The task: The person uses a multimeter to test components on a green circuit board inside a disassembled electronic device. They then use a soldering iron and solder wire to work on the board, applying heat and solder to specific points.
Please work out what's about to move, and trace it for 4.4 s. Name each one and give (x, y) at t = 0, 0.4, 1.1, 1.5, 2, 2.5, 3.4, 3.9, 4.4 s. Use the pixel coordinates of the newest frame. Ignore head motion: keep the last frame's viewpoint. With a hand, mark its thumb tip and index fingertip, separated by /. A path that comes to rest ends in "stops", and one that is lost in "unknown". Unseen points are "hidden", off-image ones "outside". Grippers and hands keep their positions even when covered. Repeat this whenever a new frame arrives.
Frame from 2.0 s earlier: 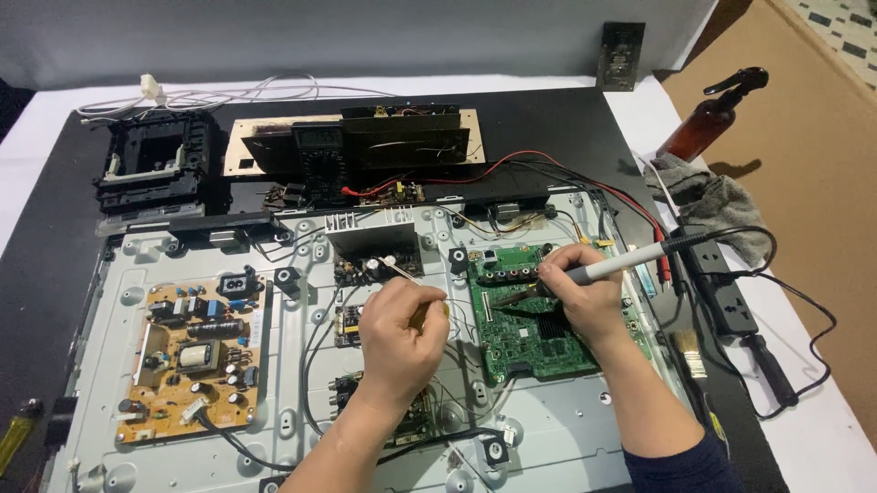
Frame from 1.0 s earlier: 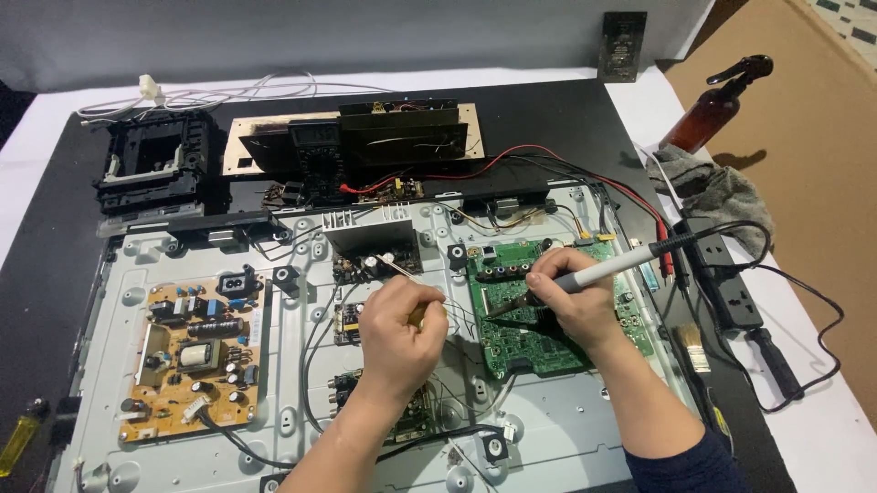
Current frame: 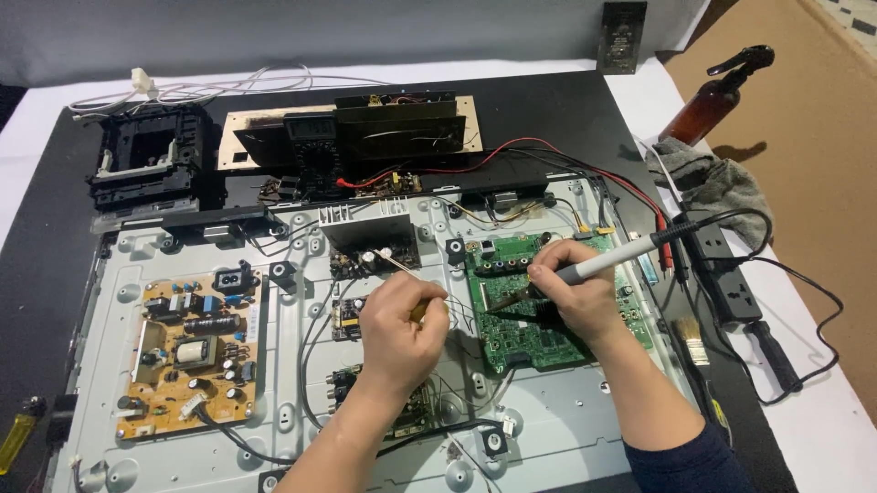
grey-handled soldering iron: (598, 264) (594, 265) (594, 265) (595, 265) (592, 265) (591, 265) (582, 256) (588, 253) (632, 241)
yellow solder wire spool: (419, 312) (417, 313) (419, 313) (418, 313) (417, 314) (420, 314) (447, 296) (446, 298) (426, 331)
left hand: (438, 302)/(449, 300) (435, 304)/(446, 303) (435, 305)/(446, 306) (436, 306)/(445, 307) (432, 304)/(445, 305) (435, 305)/(447, 306) (442, 284)/(439, 265) (446, 287)/(447, 271) (426, 317)/(431, 306)
right hand: (524, 265)/(540, 278) (521, 271)/(537, 282) (521, 270)/(537, 281) (524, 269)/(539, 280) (524, 270)/(540, 281) (523, 271)/(540, 281) (525, 276)/(521, 255) (525, 262)/(536, 271) (595, 228)/(584, 249)

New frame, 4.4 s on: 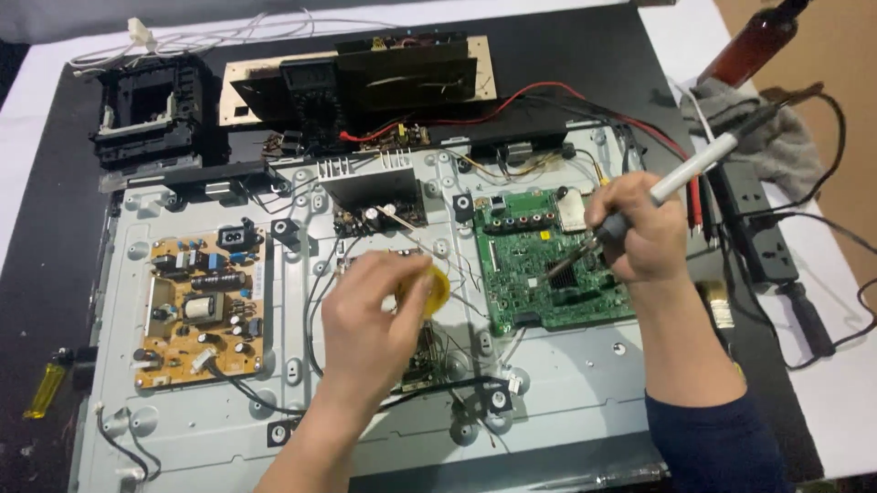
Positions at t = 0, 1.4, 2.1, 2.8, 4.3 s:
grey-handled soldering iron: (658, 193) (614, 224) (615, 223) (610, 228) (608, 227)
yellow solder wire spool: (428, 289) (426, 321) (431, 320) (429, 338) (432, 336)
left hand: (428, 274)/(433, 263) (434, 312)/(432, 303) (439, 310)/(436, 305) (433, 325)/(437, 324) (435, 322)/(441, 322)
right hand: (617, 179)/(603, 203) (555, 219)/(557, 239) (557, 218)/(556, 239) (552, 226)/(555, 245) (551, 223)/(551, 245)

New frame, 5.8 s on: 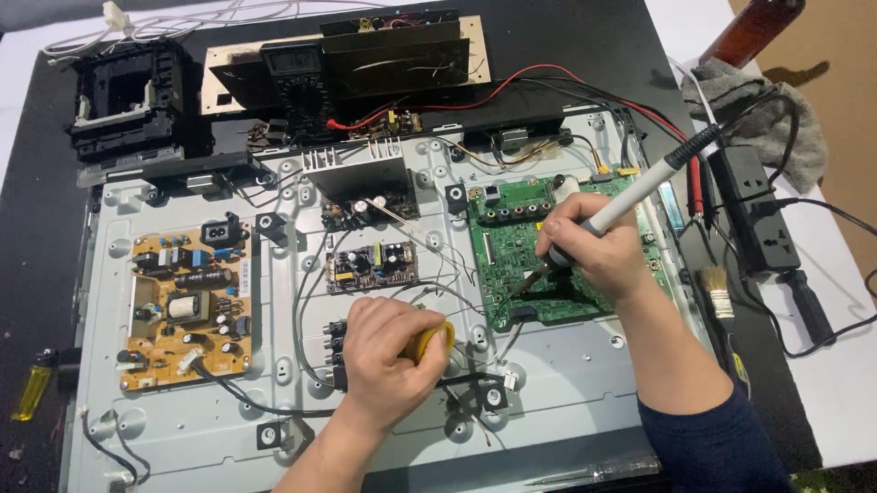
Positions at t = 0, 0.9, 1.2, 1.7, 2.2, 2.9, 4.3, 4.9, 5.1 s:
grey-handled soldering iron: (604, 219) (610, 216) (632, 207) (621, 212) stops
left hand: (435, 327)/(440, 327) (443, 323)/(448, 328) (447, 320)/(448, 318) (451, 319)/(453, 319) (453, 319)/(453, 319) (454, 321)/(454, 321) (455, 323)/(455, 322) (462, 327)/(460, 325) (463, 327)/(460, 324)
right hand: (546, 221)/(550, 243) (550, 219)/(555, 239) (567, 208)/(570, 229) (561, 208)/(563, 229) (562, 208)/(562, 229) (563, 208)/(564, 230) (561, 212)/(563, 231) stops

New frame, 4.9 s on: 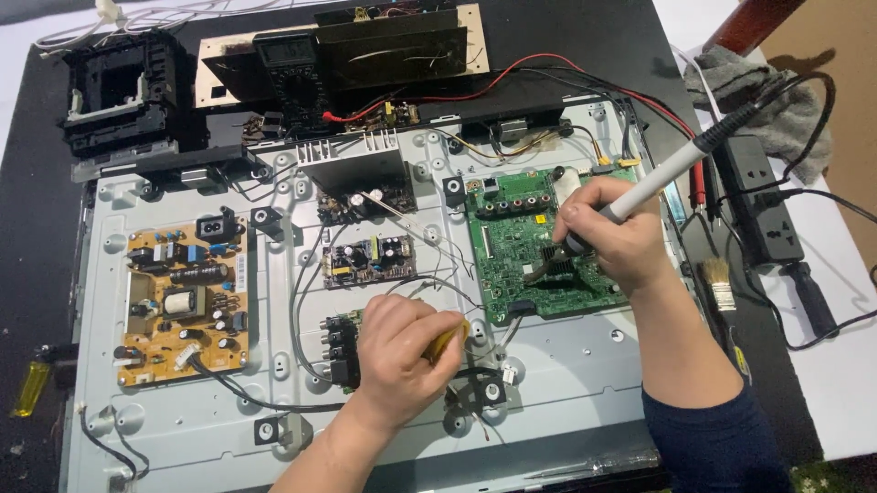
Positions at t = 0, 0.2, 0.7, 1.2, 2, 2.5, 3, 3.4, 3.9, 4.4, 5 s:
grey-handled soldering iron: (625, 204) (623, 204) (627, 205) (624, 206) (626, 206) (620, 207) (616, 210) (620, 208) (611, 212) (611, 212) (598, 222)
yellow solder wire spool: (444, 338) (443, 338) (445, 336) (447, 336) (454, 336) (452, 340) (443, 343) (439, 343) (437, 343) (422, 346) (418, 347)
left hand: (459, 324)/(456, 321) (459, 323)/(457, 321) (457, 319)/(456, 321) (458, 320)/(458, 321) (466, 325)/(466, 323) (462, 326)/(463, 325) (454, 324)/(457, 326) (451, 325)/(453, 325) (449, 328)/(450, 330) (429, 332)/(434, 333) (425, 333)/(429, 335)
right hand: (563, 206)/(565, 229) (561, 209)/(565, 231) (564, 206)/(566, 229) (563, 208)/(565, 230) (563, 210)/(572, 235) (560, 215)/(569, 235) (557, 217)/(562, 237) (559, 216)/(566, 237) (553, 221)/(560, 239) (551, 221)/(558, 238) (539, 238)/(546, 247)

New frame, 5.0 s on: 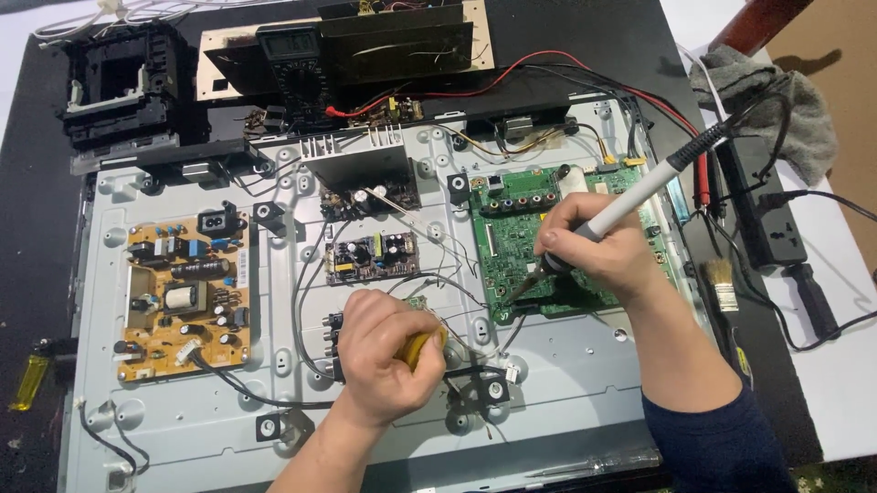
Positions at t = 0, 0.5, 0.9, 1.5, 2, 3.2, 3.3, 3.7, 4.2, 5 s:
grey-handled soldering iron: (604, 220) (602, 220) (599, 221) (598, 221) (597, 222) (635, 199) (629, 202) (620, 204) (624, 201) (626, 191)
yellow solder wire spool: (422, 345) (422, 347) (421, 345) (418, 346) (419, 348) (449, 318) (448, 319) (445, 318) (446, 316) (458, 308)
left hand: (429, 331)/(433, 332) (429, 331)/(434, 332) (424, 335)/(429, 334) (422, 336)/(426, 334) (423, 338)/(429, 337) (453, 311)/(453, 306) (453, 310)/(452, 303) (450, 308)/(448, 300) (448, 309)/(448, 300) (459, 298)/(462, 288)
right hand: (544, 236)/(552, 246) (540, 236)/(550, 245) (538, 238)/(549, 244) (535, 239)/(547, 247) (536, 241)/(548, 248) (571, 207)/(579, 225) (563, 214)/(574, 229) (555, 219)/(564, 233) (560, 213)/(571, 227) (560, 209)/(577, 230)

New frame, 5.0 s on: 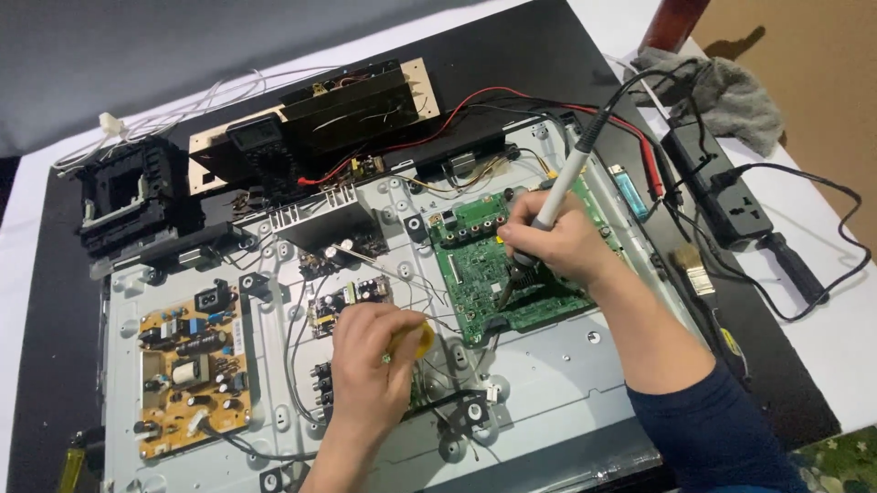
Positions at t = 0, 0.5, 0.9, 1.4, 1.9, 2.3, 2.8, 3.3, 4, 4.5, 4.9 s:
grey-handled soldering iron: (551, 205) (553, 209) (551, 209) (554, 210) (558, 206) (554, 208) (557, 207) (566, 201) (573, 195) (576, 193) (585, 190)
yellow solder wire spool: (417, 340) (410, 337) (413, 338) (420, 339) (413, 338) (412, 336) (414, 334) (428, 332) (427, 336) (429, 332) (424, 321)
left hand: (417, 330)/(417, 321) (412, 326)/(414, 319) (413, 328)/(415, 319) (422, 329)/(425, 323) (416, 325)/(416, 317) (415, 324)/(415, 316) (416, 322)/(415, 314) (432, 325)/(427, 317) (434, 328)/(431, 321) (437, 326)/(432, 317) (432, 318)/(427, 310)
right hand: (499, 232)/(516, 248) (501, 229)/(518, 243) (499, 230)/(516, 247) (502, 230)/(519, 244) (503, 224)/(519, 238) (501, 227)/(517, 241) (503, 225)/(517, 240) (511, 218)/(526, 233) (518, 213)/(530, 230) (519, 210)/(531, 227) (520, 201)/(531, 218)

